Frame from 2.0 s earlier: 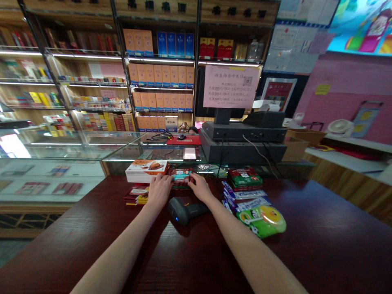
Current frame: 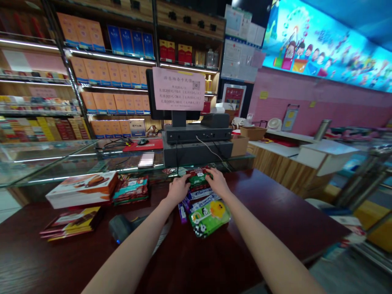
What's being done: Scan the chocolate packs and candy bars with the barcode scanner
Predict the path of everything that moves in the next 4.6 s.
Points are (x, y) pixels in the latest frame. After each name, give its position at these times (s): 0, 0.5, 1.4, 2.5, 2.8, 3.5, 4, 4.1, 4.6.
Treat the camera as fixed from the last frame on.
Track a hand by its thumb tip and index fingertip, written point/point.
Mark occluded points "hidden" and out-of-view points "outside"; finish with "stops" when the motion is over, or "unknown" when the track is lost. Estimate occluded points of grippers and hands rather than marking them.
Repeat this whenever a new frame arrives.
green and brown chocolate pack: (198, 176) (198, 177) (194, 175) (150, 177) (145, 180) (143, 183) (143, 183) (143, 184) (142, 191)
right hand: (207, 177)/(205, 170) (208, 177)/(206, 173) (202, 180)/(199, 173) (160, 192)/(155, 176) (155, 194)/(150, 179) (153, 193)/(150, 180) (155, 195)/(149, 181) (157, 195)/(148, 182) (155, 195)/(147, 193)

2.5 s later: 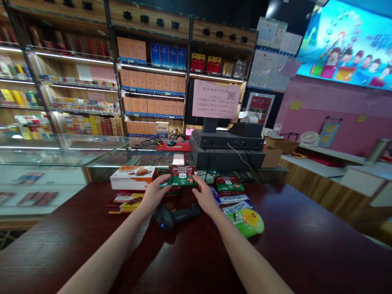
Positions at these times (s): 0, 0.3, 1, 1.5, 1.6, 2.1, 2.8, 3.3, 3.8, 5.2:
green and brown chocolate pack: (182, 176) (178, 177) (176, 179) (176, 179) (177, 180) (176, 185) (175, 188) (175, 191) (171, 188) (170, 187)
left hand: (170, 186)/(172, 176) (166, 189)/(168, 179) (165, 191)/(165, 180) (165, 194)/(165, 179) (164, 194)/(166, 178) (159, 191)/(164, 186) (163, 187)/(160, 186) (163, 186)/(159, 180) (158, 185)/(158, 184) (161, 196)/(158, 171)
right hand: (194, 190)/(191, 174) (191, 191)/(186, 176) (190, 190)/(188, 177) (192, 192)/(188, 178) (194, 191)/(188, 179) (193, 191)/(187, 188) (189, 187)/(190, 188) (190, 186)/(190, 183) (180, 197)/(182, 181) (180, 199)/(182, 178)

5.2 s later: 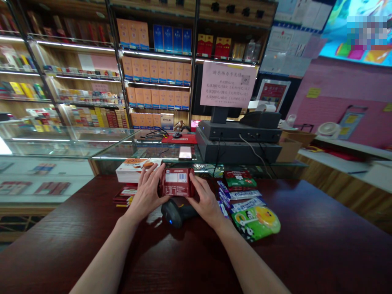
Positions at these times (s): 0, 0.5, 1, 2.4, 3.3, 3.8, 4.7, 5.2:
green and brown chocolate pack: (177, 182) (175, 181) (166, 177) (162, 175) (161, 175) (162, 175) (173, 179) (181, 184)
black barcode scanner: (178, 213) (178, 213) (179, 214) (188, 191) (188, 192) (179, 216) stops
left hand: (168, 191)/(165, 165) (167, 189)/(165, 167) (161, 186)/(155, 166) (158, 185)/(151, 166) (157, 184)/(151, 165) (158, 185)/(151, 166) (166, 187)/(162, 167) (170, 191)/(172, 171)
right hand: (189, 195)/(191, 173) (190, 194)/(192, 172) (186, 227)/(181, 195) (193, 202)/(189, 187) (193, 204)/(190, 189) (187, 226)/(181, 209) (194, 189)/(192, 179) (193, 186)/(194, 184)

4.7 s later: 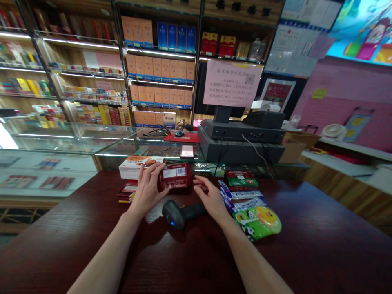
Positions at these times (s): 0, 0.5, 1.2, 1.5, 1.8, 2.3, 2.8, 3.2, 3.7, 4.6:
green and brown chocolate pack: (175, 176) (182, 181) (183, 181) (185, 181) (184, 181) (183, 182) (181, 179) (180, 178) (181, 178) (180, 174)
left hand: (168, 184)/(165, 164) (172, 188)/(174, 169) (175, 192)/(172, 164) (168, 180)/(165, 161) (168, 179)/(166, 172) (163, 179)/(165, 179) (162, 179)/(164, 179) (161, 180)/(163, 179) (162, 180)/(167, 178) (170, 184)/(171, 169)
right hand: (196, 187)/(194, 177) (195, 184)/(195, 182) (195, 184)/(196, 184) (196, 183)/(197, 182) (198, 182)/(200, 184) (199, 184)/(196, 182) (197, 185)/(195, 176) (192, 194)/(195, 174) (194, 191)/(195, 173) (193, 186)/(193, 170)

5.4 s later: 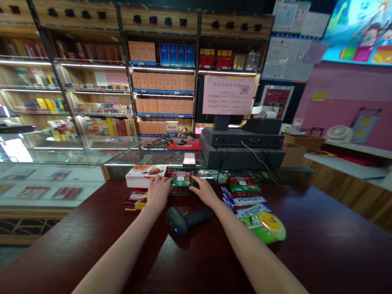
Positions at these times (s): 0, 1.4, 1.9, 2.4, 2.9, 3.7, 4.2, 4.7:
green and brown chocolate pack: (244, 185) (244, 185) (244, 185) (244, 185) (237, 183) (239, 184) (238, 184) (222, 180)
left hand: (171, 186)/(174, 181) (170, 186)/(172, 180) (184, 183)/(188, 176) (208, 186)/(212, 178) (226, 189)/(229, 181) (235, 191)/(234, 185) (233, 191)/(233, 188) (215, 188)/(219, 185)
right hand: (190, 188)/(190, 176) (192, 188)/(192, 176) (208, 189)/(207, 178) (233, 190)/(230, 179) (248, 188)/(246, 179) (250, 188)/(248, 183) (249, 187)/(245, 185) (232, 190)/(229, 180)

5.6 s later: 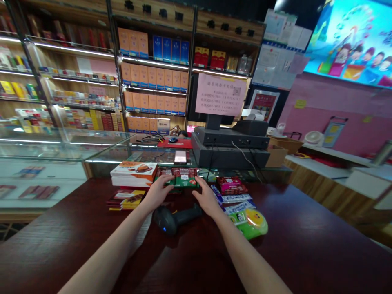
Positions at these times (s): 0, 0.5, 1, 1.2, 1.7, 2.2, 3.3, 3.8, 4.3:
green and brown chocolate pack: (184, 177) (178, 177) (181, 176) (181, 178) (176, 187) (177, 184) (174, 184) (173, 186) (168, 182)
left hand: (172, 185)/(175, 177) (166, 189)/(168, 178) (165, 189)/(170, 177) (164, 189)/(169, 178) (161, 187)/(163, 183) (163, 184)/(161, 182) (167, 196)/(166, 168) (164, 194)/(165, 171) (159, 191)/(158, 169)
right hand: (194, 191)/(193, 175) (192, 191)/(188, 176) (199, 188)/(194, 176) (199, 189)/(193, 179) (195, 190)/(191, 188) (191, 187)/(192, 187) (188, 183)/(189, 180) (187, 184)/(189, 180) (187, 185)/(189, 175)

